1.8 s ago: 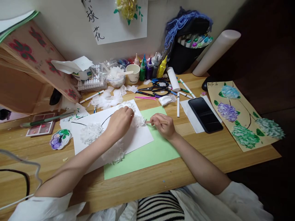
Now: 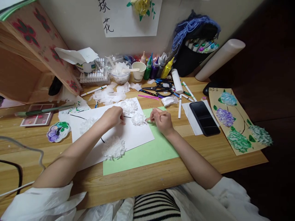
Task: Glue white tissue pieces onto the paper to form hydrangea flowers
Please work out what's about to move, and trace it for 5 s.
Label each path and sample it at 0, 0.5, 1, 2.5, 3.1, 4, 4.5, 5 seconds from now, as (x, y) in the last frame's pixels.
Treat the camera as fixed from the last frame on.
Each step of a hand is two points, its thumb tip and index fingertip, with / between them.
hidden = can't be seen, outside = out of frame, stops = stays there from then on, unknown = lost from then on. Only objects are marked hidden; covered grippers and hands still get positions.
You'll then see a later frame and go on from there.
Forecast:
wooden craft stick: (157, 117) (158, 121) (157, 117) (164, 118) (165, 118) (166, 118) (166, 118) (170, 122)
white tissue piece: hidden hidden hidden hidden hidden (111, 88) (115, 82) (146, 128)
left hand: (122, 123)/(122, 122) (122, 123)/(122, 122) (122, 123)/(122, 122) (120, 93)/(118, 96) (105, 89)/(105, 90) (110, 90)/(110, 90) (113, 81)/(112, 84) (145, 126)/(145, 126)
right hand: (153, 111)/(151, 120) (157, 116)/(152, 124) (156, 110)/(152, 119) (170, 110)/(161, 119) (169, 110)/(160, 119) (170, 110)/(160, 119) (170, 110)/(160, 119) (174, 112)/(163, 123)

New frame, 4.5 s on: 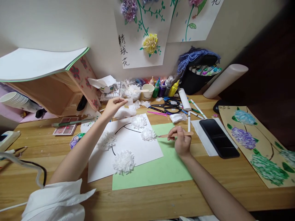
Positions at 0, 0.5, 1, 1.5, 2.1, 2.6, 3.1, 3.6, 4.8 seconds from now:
wooden craft stick: (175, 135) (179, 139) (167, 140) (167, 136) (167, 139) (166, 133) (174, 133) (175, 134) (168, 140)
white tissue piece: (130, 101) (156, 144) (154, 140) (154, 137) (155, 138) hidden hidden hidden hidden
white tissue piece: hidden hidden hidden hidden hidden hidden hidden (133, 111) (153, 138)
left hand: (128, 101)/(126, 103) (155, 141)/(154, 142) (152, 135)/(151, 135) (137, 146)/(134, 141) (136, 145)/(134, 143) (137, 146)/(135, 142) (129, 119)/(130, 120) (132, 112)/(132, 114) (150, 135)/(149, 135)
right hand: (179, 127)/(170, 135) (182, 130)/(172, 140) (164, 135)/(161, 142) (163, 131)/(162, 138) (164, 134)/(161, 141) (164, 125)/(162, 133) (180, 126)/(171, 134) (180, 126)/(171, 134) (165, 133)/(162, 141)

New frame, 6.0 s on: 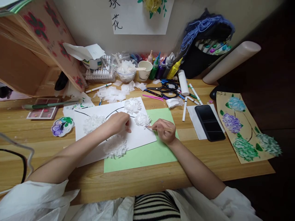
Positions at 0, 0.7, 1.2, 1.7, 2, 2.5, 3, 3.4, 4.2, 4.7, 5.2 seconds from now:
wooden craft stick: (159, 128) (161, 124) (160, 127) (169, 126) (169, 127) (169, 126) (169, 126) (171, 126) (160, 125) (164, 128) (158, 130)
white tissue piece: hidden hidden hidden hidden hidden (121, 96) (120, 96) (141, 122) (146, 126) stops
left hand: (129, 131)/(127, 127) (130, 131)/(127, 127) (130, 132)/(128, 127) (121, 107)/(121, 107) (117, 101)/(118, 101) (116, 98)/(117, 99) (117, 96)/(117, 98) (139, 117)/(138, 118) (133, 122)/(133, 122) (126, 127)/(126, 126) (126, 126)/(126, 127)
right hand: (157, 124)/(153, 130) (158, 118)/(154, 126) (156, 121)/(153, 128) (172, 120)/(162, 127) (170, 121)/(161, 128) (171, 120)/(162, 128) (171, 120)/(162, 127) (176, 120)/(164, 127) (158, 120)/(154, 128) (164, 123)/(156, 130) (155, 127)/(152, 133)

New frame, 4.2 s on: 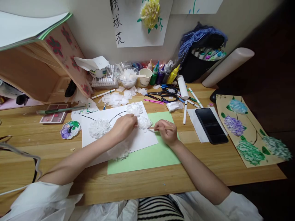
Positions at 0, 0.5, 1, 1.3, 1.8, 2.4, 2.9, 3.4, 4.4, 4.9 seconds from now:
wooden craft stick: (161, 128) (165, 130) (159, 132) (158, 129) (161, 133) (166, 129) (162, 127) (163, 131) (171, 125) (170, 127)
left hand: (135, 125)/(135, 125) (128, 130)/(129, 129) (128, 129)/(129, 130) (128, 129)/(129, 129) (128, 129)/(129, 130) (128, 130)/(129, 130) (128, 130)/(129, 130) (128, 130)/(129, 129) (122, 113)/(122, 114) (121, 104)/(122, 105)
right hand: (159, 122)/(155, 130) (164, 126)/(157, 133) (155, 129)/(153, 135) (156, 125)/(154, 132) (158, 131)/(155, 135) (167, 124)/(158, 131) (160, 121)/(155, 128) (162, 125)/(156, 133) (176, 119)/(165, 125) (175, 120)/(164, 127)

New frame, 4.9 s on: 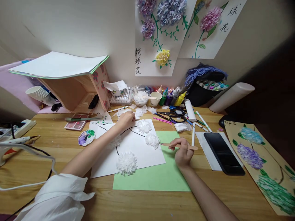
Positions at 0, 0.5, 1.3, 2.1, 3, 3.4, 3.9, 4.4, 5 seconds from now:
white tissue piece: hidden (133, 114) (133, 109) (131, 113) (132, 114) (132, 114) (134, 117) (136, 121) (156, 150)
left hand: (133, 119)/(134, 120) (131, 114)/(130, 115) (130, 109)/(131, 107) (128, 111)/(129, 112) (131, 112)/(132, 112) (129, 114)/(131, 111) (132, 117)/(131, 116) (137, 118)/(134, 117) (150, 146)/(154, 148)

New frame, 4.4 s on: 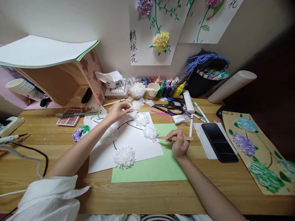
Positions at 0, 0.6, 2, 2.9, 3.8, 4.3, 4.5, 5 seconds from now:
wooden craft stick: (175, 138) (174, 142) (162, 148) (162, 143) (175, 141) stops
white tissue piece: (133, 114) (154, 143) (152, 140) (154, 138) hidden hidden hidden hidden
white tissue piece: hidden hidden hidden hidden (136, 105) (136, 106) (136, 106) (143, 120)
left hand: (133, 111)/(131, 111) (148, 139)/(152, 141) (139, 139)/(138, 138) (139, 139)/(138, 138) (132, 111)/(132, 109) (133, 108)/(132, 109) (134, 111)/(133, 111) (141, 116)/(139, 117)
right hand: (180, 132)/(169, 139) (178, 135)/(167, 142) (159, 147)/(156, 150) (156, 139)/(158, 146) (176, 135)/(167, 142) (176, 135)/(167, 142) (176, 135)/(167, 142) (179, 136)/(168, 142)

